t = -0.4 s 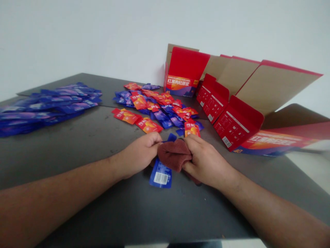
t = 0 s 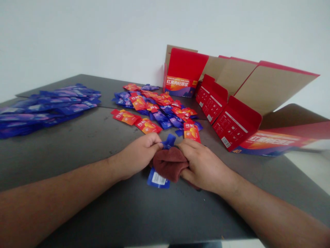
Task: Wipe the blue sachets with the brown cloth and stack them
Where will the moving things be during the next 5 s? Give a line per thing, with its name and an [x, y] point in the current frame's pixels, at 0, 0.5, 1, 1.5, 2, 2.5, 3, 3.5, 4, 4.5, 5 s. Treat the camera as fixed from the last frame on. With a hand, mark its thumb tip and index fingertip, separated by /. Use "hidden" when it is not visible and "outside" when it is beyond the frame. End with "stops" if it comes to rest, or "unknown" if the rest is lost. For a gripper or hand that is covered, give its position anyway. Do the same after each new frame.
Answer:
brown cloth: [170, 163] [171, 160] [167, 177] [168, 173] [173, 156] [165, 184] [190, 156] [189, 169] [189, 156] [189, 151] [188, 147]
blue sachet: [159, 176] [160, 175] [163, 155] [164, 152] [161, 172] [162, 158] [158, 163] [145, 181] [160, 165] [163, 161] [164, 160]
left hand: [164, 145]/[160, 150] [164, 144]/[160, 151] [164, 144]/[160, 151] [164, 144]/[160, 151] [165, 146]/[161, 151] [164, 145]/[159, 151] [166, 141]/[164, 140] [172, 158]/[176, 162] [169, 149]/[167, 148] [163, 144]/[159, 148] [162, 145]/[158, 149]
right hand: [180, 165]/[177, 159] [180, 165]/[177, 160] [177, 171]/[173, 165] [178, 171]/[173, 164] [182, 161]/[180, 156] [175, 178]/[169, 173] [179, 159]/[178, 149] [178, 178]/[167, 164] [181, 160]/[180, 151] [182, 148]/[180, 142] [183, 145]/[182, 136]

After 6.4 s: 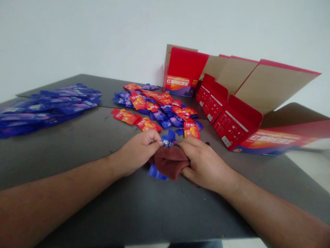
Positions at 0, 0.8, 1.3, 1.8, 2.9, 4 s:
brown cloth: [171, 162] [167, 182] [171, 162] [168, 172] [167, 174] [170, 165]
blue sachet: [158, 169] [163, 154] [156, 169] [164, 150] [163, 151] [164, 147]
right hand: [179, 163]/[177, 159] [175, 171]/[170, 166] [180, 164]/[177, 159] [177, 168]/[173, 162] [178, 169]/[172, 162] [179, 165]/[176, 160]

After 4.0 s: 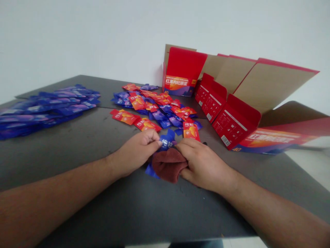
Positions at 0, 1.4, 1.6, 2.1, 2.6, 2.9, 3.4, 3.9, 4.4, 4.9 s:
brown cloth: [169, 165] [170, 163] [166, 173] [169, 166] [167, 171] [166, 177] [177, 147] [173, 157] [180, 144] [173, 157]
blue sachet: [163, 147] [154, 170] [162, 151] [162, 148] [162, 150] [160, 154] [159, 166] [156, 173] [159, 167] [156, 175]
left hand: [162, 142]/[158, 147] [162, 142]/[158, 147] [162, 142]/[158, 147] [162, 142]/[158, 147] [162, 143]/[159, 147] [163, 143]/[159, 147] [162, 145]/[158, 148] [163, 147]/[158, 151] [163, 148]/[158, 151] [165, 149]/[159, 152]
right hand: [178, 165]/[175, 159] [179, 165]/[176, 159] [177, 170]/[171, 162] [178, 167]/[174, 160] [177, 169]/[171, 161] [177, 170]/[170, 162] [185, 154]/[184, 151] [183, 157]/[182, 153] [185, 151]/[181, 143] [182, 161]/[181, 156]

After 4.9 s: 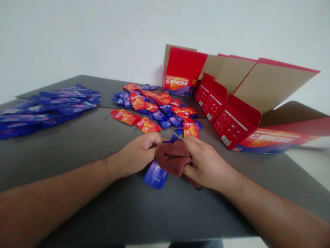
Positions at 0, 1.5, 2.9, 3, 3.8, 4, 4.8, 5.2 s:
brown cloth: [173, 157] [168, 166] [170, 165] [168, 169] [177, 151] [169, 165] [176, 157] [172, 160]
blue sachet: [156, 174] [164, 147] [154, 172] [163, 149] [158, 170] [151, 171] [63, 93] [28, 98]
left hand: [165, 149]/[159, 152] [162, 143]/[159, 148] [162, 143]/[158, 148] [163, 144]/[159, 149] [163, 146]/[159, 150] [162, 144]/[158, 147] [56, 82]/[57, 84] [30, 89]/[34, 89]
right hand: [182, 160]/[181, 156] [177, 167]/[173, 161] [178, 164]/[175, 159] [178, 165]/[175, 158] [184, 156]/[182, 150] [182, 165]/[178, 160] [180, 160]/[182, 157] [177, 163]/[178, 161]

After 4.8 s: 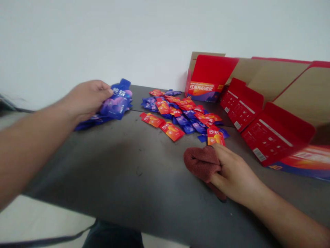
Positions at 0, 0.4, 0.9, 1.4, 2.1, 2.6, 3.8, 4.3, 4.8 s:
brown cloth: [203, 164] [199, 167] [197, 170] [196, 171] [197, 172] [197, 174] [198, 174] [240, 181] [231, 180]
blue sachet: [117, 101] [93, 104] [91, 111] [93, 112] hidden hidden hidden hidden hidden
blue sachet: hidden hidden hidden hidden hidden hidden [191, 123] [196, 144] [196, 153]
left hand: [113, 94]/[113, 95] [94, 97]/[96, 97] [98, 107]/[99, 105] [99, 100]/[94, 98] [149, 113]/[149, 112] [156, 117]/[156, 116] [188, 119]/[186, 120] [181, 151]/[185, 153] [181, 170]/[185, 177]
right hand: [207, 167]/[210, 166] [205, 170]/[206, 169] [202, 171]/[201, 170] [204, 173]/[202, 171] [207, 175]/[206, 171] [208, 176]/[205, 171] [209, 176]/[208, 172] [248, 179]/[212, 164] unknown

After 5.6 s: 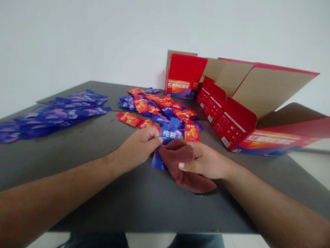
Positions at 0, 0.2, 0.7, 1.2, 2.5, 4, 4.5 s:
brown cloth: [183, 165] [183, 153] [164, 171] [168, 161] [169, 159] [165, 172] [168, 159]
blue sachet: [164, 145] [162, 155] [165, 148] [157, 168] [157, 166] [164, 149] [156, 167]
left hand: [163, 139]/[155, 146] [161, 144]/[155, 150] [160, 149]/[155, 153] [161, 150]/[157, 154] [159, 148]/[155, 153] stops
right hand: [178, 167]/[167, 155] [179, 153]/[171, 140] [174, 164]/[170, 160] [175, 161]/[172, 156] [177, 160]/[173, 156] [175, 166]/[170, 161] [178, 161]/[174, 156]

